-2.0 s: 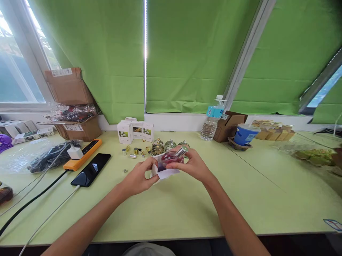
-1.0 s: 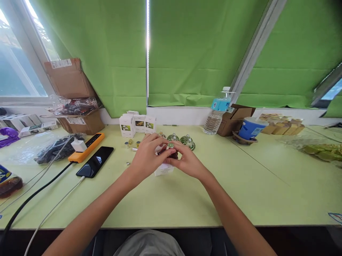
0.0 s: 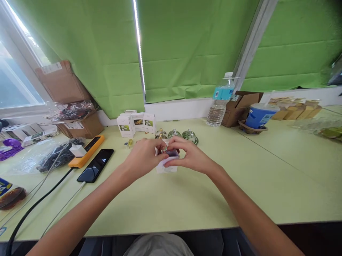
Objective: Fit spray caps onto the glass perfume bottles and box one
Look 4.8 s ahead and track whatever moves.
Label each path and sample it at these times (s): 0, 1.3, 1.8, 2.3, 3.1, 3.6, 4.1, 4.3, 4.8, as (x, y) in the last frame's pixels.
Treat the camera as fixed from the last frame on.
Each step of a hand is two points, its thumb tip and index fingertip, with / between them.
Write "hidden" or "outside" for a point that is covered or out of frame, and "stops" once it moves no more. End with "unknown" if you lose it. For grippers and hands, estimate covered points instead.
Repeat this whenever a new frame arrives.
white perfume box with red flower picture: (167, 164) (168, 161) (169, 160) (167, 156) (164, 161) (165, 162) stops
left hand: (167, 154)/(167, 155) (165, 149)/(171, 150) (168, 151)/(167, 158) (169, 159)/(166, 158) (160, 155)/(162, 156) (159, 151)/(159, 142) (159, 160)/(166, 152) stops
right hand: (167, 167)/(167, 157) (163, 167)/(166, 146) (163, 167)/(166, 147) (163, 164)/(165, 149) (172, 153)/(172, 156) (172, 149)/(171, 141) (171, 157)/(167, 149) (171, 158)/(166, 150) (172, 156)/(166, 151)

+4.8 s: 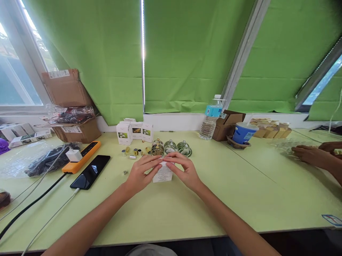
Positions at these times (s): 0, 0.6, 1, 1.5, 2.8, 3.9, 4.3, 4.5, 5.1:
white perfume box with red flower picture: (162, 172) (162, 170) (173, 155) (211, 149) hidden (188, 137) stops
left hand: (159, 168)/(166, 161) (159, 168)/(164, 163) (157, 165)/(158, 153) (159, 172)/(165, 165) (161, 177)/(168, 171) (131, 151)/(133, 149) (129, 158)/(135, 153) (131, 159)/(137, 154) (125, 174)/(124, 171)
right hand: (169, 164)/(163, 160) (166, 173)/(164, 154) (176, 159)/(181, 147) (208, 150)/(220, 145) unknown

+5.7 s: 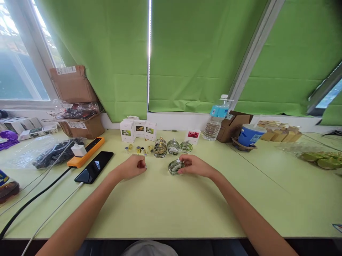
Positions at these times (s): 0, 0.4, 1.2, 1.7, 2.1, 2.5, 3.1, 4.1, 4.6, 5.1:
round green glass perfume bottle: (176, 167) (161, 170) (159, 170) (161, 175) (162, 176) (162, 176) (162, 176) (161, 172) stops
small silver spray cap: (145, 167) (149, 170) (160, 161) (161, 164) (160, 163) (159, 163) (159, 164) (161, 162) hidden hidden
left hand: (145, 169)/(144, 168) (151, 174)/(151, 172) (160, 161)/(159, 159) (161, 164)/(160, 162) (158, 160)/(158, 161) (158, 160)/(158, 161) (158, 160)/(158, 162) (162, 165)/(163, 162) (167, 166)/(165, 167) (166, 164)/(160, 167)
right hand: (180, 173)/(180, 167) (163, 177)/(163, 170) (161, 176)/(165, 173) (161, 171)/(157, 168) (162, 165)/(161, 172) (162, 164)/(162, 172) (162, 164)/(162, 172) (159, 172)/(158, 163) stops

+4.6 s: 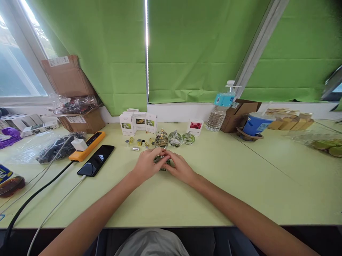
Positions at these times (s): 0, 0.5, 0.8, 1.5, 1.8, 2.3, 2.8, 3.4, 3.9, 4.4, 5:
round green glass perfume bottle: (162, 163) (162, 163) (161, 163) (160, 160) (162, 160) (162, 162) (163, 160) (162, 160) (159, 159) (155, 160) (157, 161)
left hand: (168, 158)/(166, 159) (168, 156)/(161, 159) (166, 157)/(163, 158) (167, 163)/(163, 147) (169, 166)/(165, 147) (169, 166)/(169, 151) (169, 166)/(168, 150) (169, 165)/(168, 150) (159, 164)/(164, 151) (151, 161)/(158, 151) (159, 165)/(162, 154)
right hand: (161, 164)/(158, 156) (161, 164)/(160, 157) (161, 165)/(161, 159) (167, 163)/(162, 151) (170, 155)/(165, 147) (162, 154)/(168, 156) (169, 152)/(165, 158) (165, 156)/(167, 154) (166, 157)/(161, 154) (165, 164)/(165, 163) (164, 158)/(164, 170)

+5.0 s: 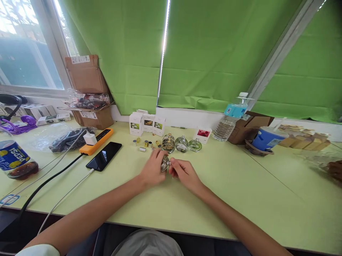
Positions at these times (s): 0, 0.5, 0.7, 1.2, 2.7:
round green glass perfume bottle: (164, 164) (157, 160) (157, 160) (156, 161) (161, 165)
left hand: (165, 168)/(170, 158) (161, 146)/(165, 153) (157, 143)/(165, 153) (154, 143)/(163, 155) (164, 150)/(170, 161)
right hand: (172, 161)/(171, 174) (176, 156)/(173, 169) (174, 157)/(172, 170) (171, 162)/(171, 173) (183, 163)/(182, 158)

